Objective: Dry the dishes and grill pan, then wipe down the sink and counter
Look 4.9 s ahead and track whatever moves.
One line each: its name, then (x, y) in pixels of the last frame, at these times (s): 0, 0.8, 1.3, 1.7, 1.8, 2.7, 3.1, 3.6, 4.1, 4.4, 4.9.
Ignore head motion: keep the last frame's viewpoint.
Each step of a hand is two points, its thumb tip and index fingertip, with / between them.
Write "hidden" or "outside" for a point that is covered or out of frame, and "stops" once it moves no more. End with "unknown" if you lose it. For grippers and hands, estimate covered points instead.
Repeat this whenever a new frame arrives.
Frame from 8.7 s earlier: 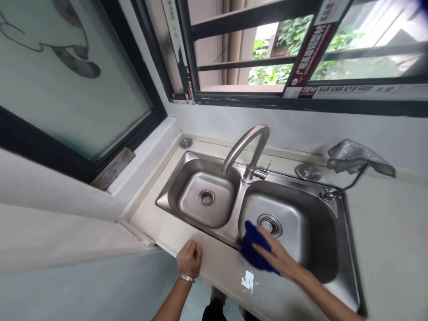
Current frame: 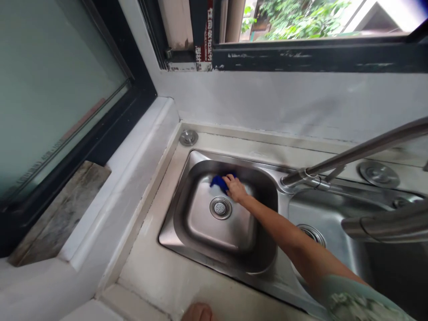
blue cloth: (221, 184) (249, 220) outside outside outside outside (405, 302) (359, 255) (310, 242) (347, 251) outside
curved steel faucet spout: (381, 143) (381, 143) (381, 143) (381, 143) (422, 96) (347, 100) (355, 97) (353, 101) stops
right hand: (228, 193)/(220, 183) (250, 220)/(242, 206) outside/(402, 305) outside outside outside (417, 309)/(396, 282) (370, 266)/(366, 254) (316, 246)/(307, 232) (366, 252)/(360, 245) outside

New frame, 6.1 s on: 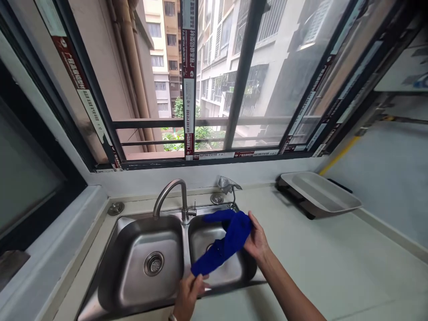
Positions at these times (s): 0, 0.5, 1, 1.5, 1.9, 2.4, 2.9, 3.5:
blue cloth: (226, 239) (231, 237) (229, 234) (226, 262) (224, 256) (221, 255) (229, 240) (267, 223)
left hand: (203, 277)/(209, 277) (191, 257)/(198, 261) (205, 254)/(212, 249) (210, 239)/(218, 247) (210, 233)/(210, 244) (216, 222)/(211, 232) (210, 251)/(208, 223) (238, 207)/(239, 201)
right hand: (245, 215)/(241, 216) (250, 221)/(243, 219) (243, 224)/(238, 225) (238, 240)/(244, 241) (240, 236)/(245, 240) (231, 241)/(233, 237) (254, 239)/(241, 222) (304, 221)/(293, 214)

